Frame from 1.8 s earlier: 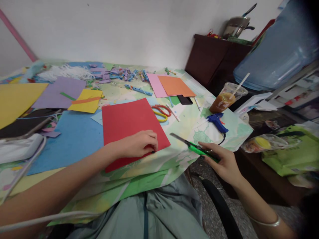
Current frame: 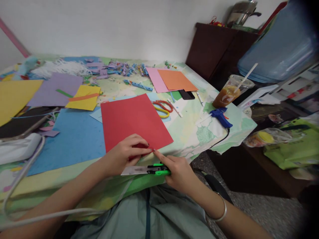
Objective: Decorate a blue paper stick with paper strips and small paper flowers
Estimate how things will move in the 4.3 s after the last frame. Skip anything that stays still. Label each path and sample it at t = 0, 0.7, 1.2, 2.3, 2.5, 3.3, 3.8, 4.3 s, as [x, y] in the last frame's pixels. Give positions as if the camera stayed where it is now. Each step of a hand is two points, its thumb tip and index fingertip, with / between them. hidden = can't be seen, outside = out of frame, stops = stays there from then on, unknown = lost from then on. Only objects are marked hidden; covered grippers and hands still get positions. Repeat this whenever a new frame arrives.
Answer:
green utility knife: [158, 170] [156, 171] [156, 171] [157, 167] [173, 164] [181, 177] [177, 170] [176, 169]
left hand: [143, 153]/[153, 153] [144, 152]/[156, 149] [141, 151]/[152, 151] [144, 152]/[151, 152] [145, 153]/[152, 151] [150, 148]/[153, 150] [147, 152]/[154, 151] [146, 162]/[153, 154]
right hand: [170, 173]/[154, 150] [170, 173]/[154, 150] [170, 173]/[154, 150] [170, 170]/[155, 150] [175, 171]/[166, 153] [190, 186]/[181, 173] [189, 183]/[180, 167] [190, 184]/[177, 166]

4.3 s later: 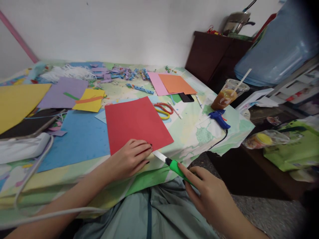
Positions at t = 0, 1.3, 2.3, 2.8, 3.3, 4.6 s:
green utility knife: [176, 167] [179, 163] [198, 118] stops
large red paper sheet: [136, 124] [136, 124] [136, 124] [131, 125] [130, 130] [135, 133]
small red paper piece: hidden hidden hidden [133, 126] [111, 87] [106, 87]
left hand: [148, 160]/[154, 153] [147, 160]/[154, 152] [148, 150]/[152, 150] [128, 127]/[132, 128] [110, 85]/[110, 88] [108, 88]/[104, 88]
right hand: [189, 182]/[178, 165] [190, 178]/[181, 162] [166, 124]/[164, 118] [150, 119]/[151, 111] [144, 118]/[146, 106] [137, 96]/[139, 96]

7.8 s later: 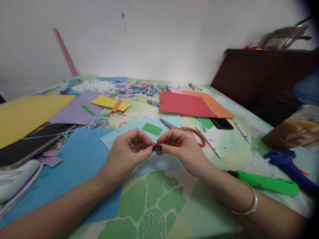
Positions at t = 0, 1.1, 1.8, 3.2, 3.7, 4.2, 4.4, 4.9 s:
small red paper piece: [157, 145] [158, 148] [155, 144] [158, 156] [155, 157] [159, 154] stops
light blue paper strip: hidden hidden [119, 136] [119, 136] [127, 134] [129, 135] [134, 132] [147, 135]
left hand: [157, 147]/[150, 147] [159, 147]/[154, 145] [155, 141]/[149, 138] [153, 153]/[155, 158] [123, 132]/[119, 129] [124, 136]/[123, 135] [131, 137]/[132, 135] [147, 138]/[153, 136]
right hand: [157, 148]/[159, 143] [160, 153]/[165, 142] [159, 147]/[158, 148] [163, 156]/[162, 161] [164, 156]/[161, 161] [164, 151]/[161, 152] [167, 142]/[165, 144] [160, 143]/[160, 142]

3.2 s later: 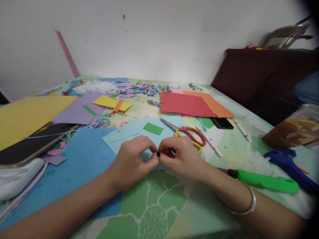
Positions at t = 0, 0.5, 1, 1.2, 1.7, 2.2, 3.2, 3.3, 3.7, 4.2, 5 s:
light blue paper strip: [125, 135] [128, 134] [130, 134] [136, 132] [148, 134] [154, 129] stops
left hand: [154, 152]/[156, 156] [125, 132]/[121, 129] [125, 136]/[124, 134] [132, 136]/[133, 134] [148, 137]/[154, 135] [157, 143]/[158, 136] [157, 144]/[159, 137] [157, 144]/[159, 137] [157, 143]/[159, 136] [158, 144]/[160, 139] [155, 146]/[157, 140]
right hand: [163, 155]/[163, 160] [165, 155]/[162, 160] [165, 150]/[162, 151] [167, 142]/[166, 143] [160, 142]/[161, 141] [160, 142]/[162, 140] [157, 143]/[163, 140] [157, 144]/[163, 140] [158, 142]/[162, 141] [159, 143]/[163, 143] [160, 149]/[162, 144]

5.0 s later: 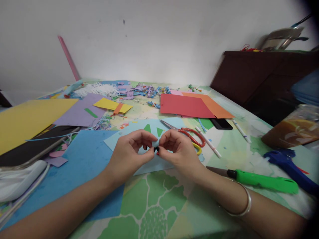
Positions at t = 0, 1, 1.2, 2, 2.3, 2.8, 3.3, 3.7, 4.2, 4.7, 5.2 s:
light blue paper strip: [154, 132] [147, 123] [147, 121] [134, 109] [140, 111] [143, 113] [144, 113] [143, 113] hidden hidden hidden
red and yellow scissors: [185, 133] [182, 134] [182, 135] [177, 137] [173, 147] [169, 149] [166, 150] [166, 150] [168, 148] [182, 133] [188, 132]
small light blue paper piece: hidden hidden hidden hidden hidden hidden hidden hidden [135, 126] [151, 138] [151, 137]
left hand: [154, 147]/[157, 141] [153, 136]/[146, 140] [153, 135]/[148, 136] [133, 123]/[127, 114] [134, 123]/[126, 113] [138, 125]/[129, 116] [138, 125]/[130, 116] [137, 126]/[130, 117] [138, 125]/[131, 116] [152, 139]/[153, 134] [152, 136]/[154, 133]
right hand: [160, 150]/[161, 145] [185, 138]/[182, 134] [186, 143]/[188, 135] [172, 151]/[167, 131] [170, 158]/[168, 150] [161, 163]/[162, 152] [159, 164]/[161, 154] [161, 165]/[160, 154] [163, 160]/[162, 154] [183, 136]/[182, 134] [159, 152]/[159, 152]

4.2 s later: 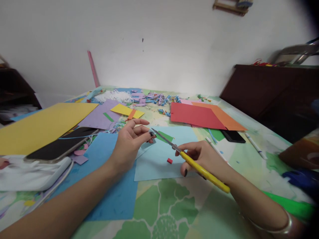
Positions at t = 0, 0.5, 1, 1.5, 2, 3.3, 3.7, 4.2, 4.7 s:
small red paper piece: [169, 161] [169, 161] [169, 161] [171, 149] [171, 150] [172, 153] [173, 149] stops
red and yellow scissors: [187, 157] [195, 143] [203, 143] stops
small light blue paper piece: [152, 133] [164, 145] [164, 144] [167, 150] [169, 152] [170, 155] stops
left hand: [155, 133]/[148, 124] [165, 146]/[166, 142] [166, 143]/[167, 141] [167, 151]/[166, 149] [172, 154]/[172, 154] [173, 156]/[173, 156] [173, 151]/[174, 153] [174, 151]/[173, 155] [174, 151]/[172, 156]
right hand: [177, 168]/[175, 162] [194, 146]/[192, 144] [170, 160]/[169, 160] [174, 151]/[171, 149] [173, 152]/[171, 149] [172, 154]/[172, 154] [175, 151]/[177, 151] [174, 152]/[175, 151] [173, 152]/[174, 152]

